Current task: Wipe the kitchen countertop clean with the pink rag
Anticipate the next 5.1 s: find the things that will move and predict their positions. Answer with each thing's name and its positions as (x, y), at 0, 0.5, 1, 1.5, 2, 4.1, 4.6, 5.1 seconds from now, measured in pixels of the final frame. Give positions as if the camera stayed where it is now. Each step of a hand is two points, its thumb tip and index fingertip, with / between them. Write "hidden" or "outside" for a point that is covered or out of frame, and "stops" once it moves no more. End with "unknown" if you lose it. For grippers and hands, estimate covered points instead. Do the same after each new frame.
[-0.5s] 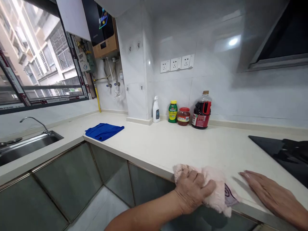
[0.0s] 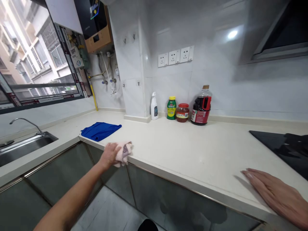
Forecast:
pink rag: (122, 153) (137, 159) (224, 187) (230, 195) (185, 169) hidden hidden hidden
left hand: (121, 162)/(122, 149) (138, 168)/(139, 154) (228, 198)/(225, 182) (210, 199)/(217, 182) (169, 153)/(166, 150) unknown

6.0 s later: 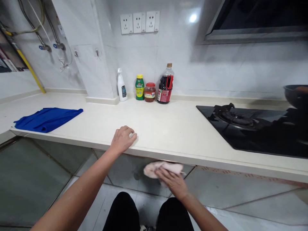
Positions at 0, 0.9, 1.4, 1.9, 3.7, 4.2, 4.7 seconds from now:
pink rag: (163, 169) hidden hidden (172, 175) (204, 176) (205, 170) (205, 164)

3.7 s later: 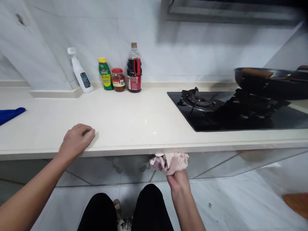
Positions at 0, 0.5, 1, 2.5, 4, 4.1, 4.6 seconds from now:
pink rag: (170, 163) (168, 160) (166, 155) (194, 140) (112, 133) (119, 132) (155, 120)
left hand: (92, 131)/(93, 132) (90, 132)/(93, 134) (88, 133)/(91, 134) (91, 132)/(92, 133) (126, 137)/(119, 125) (135, 139)/(128, 126) (169, 123)/(165, 115)

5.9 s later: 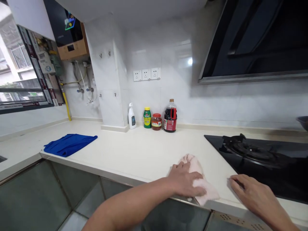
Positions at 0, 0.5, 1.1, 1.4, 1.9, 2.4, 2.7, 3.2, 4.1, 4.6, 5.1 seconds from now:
pink rag: (196, 180) (140, 152) (126, 158) (162, 171) (189, 185) (107, 168) (103, 165) (157, 181) (113, 169) (123, 167) (188, 180)
left hand: (209, 195)/(203, 178) (145, 155)/(143, 150) (130, 157)/(130, 154) (168, 172)/(167, 166) (188, 209)/(194, 188) (102, 178)/(107, 173) (100, 175)/(105, 163) (164, 205)/(170, 181) (109, 170)/(117, 158) (134, 159)/(136, 156) (202, 182)/(204, 166)

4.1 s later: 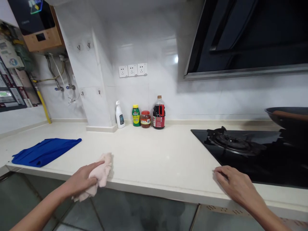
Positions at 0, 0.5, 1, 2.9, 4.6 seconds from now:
pink rag: (98, 176) (109, 173) (176, 179) (200, 158) (129, 144)
left hand: (93, 178)/(103, 163) (121, 163)/(124, 159) (190, 179)/(191, 163) (209, 160)/(212, 153) (133, 141)/(132, 138)
right hand: (218, 174)/(214, 175) (217, 174)/(214, 175) (217, 173)/(214, 174) (225, 173)/(224, 165) unknown

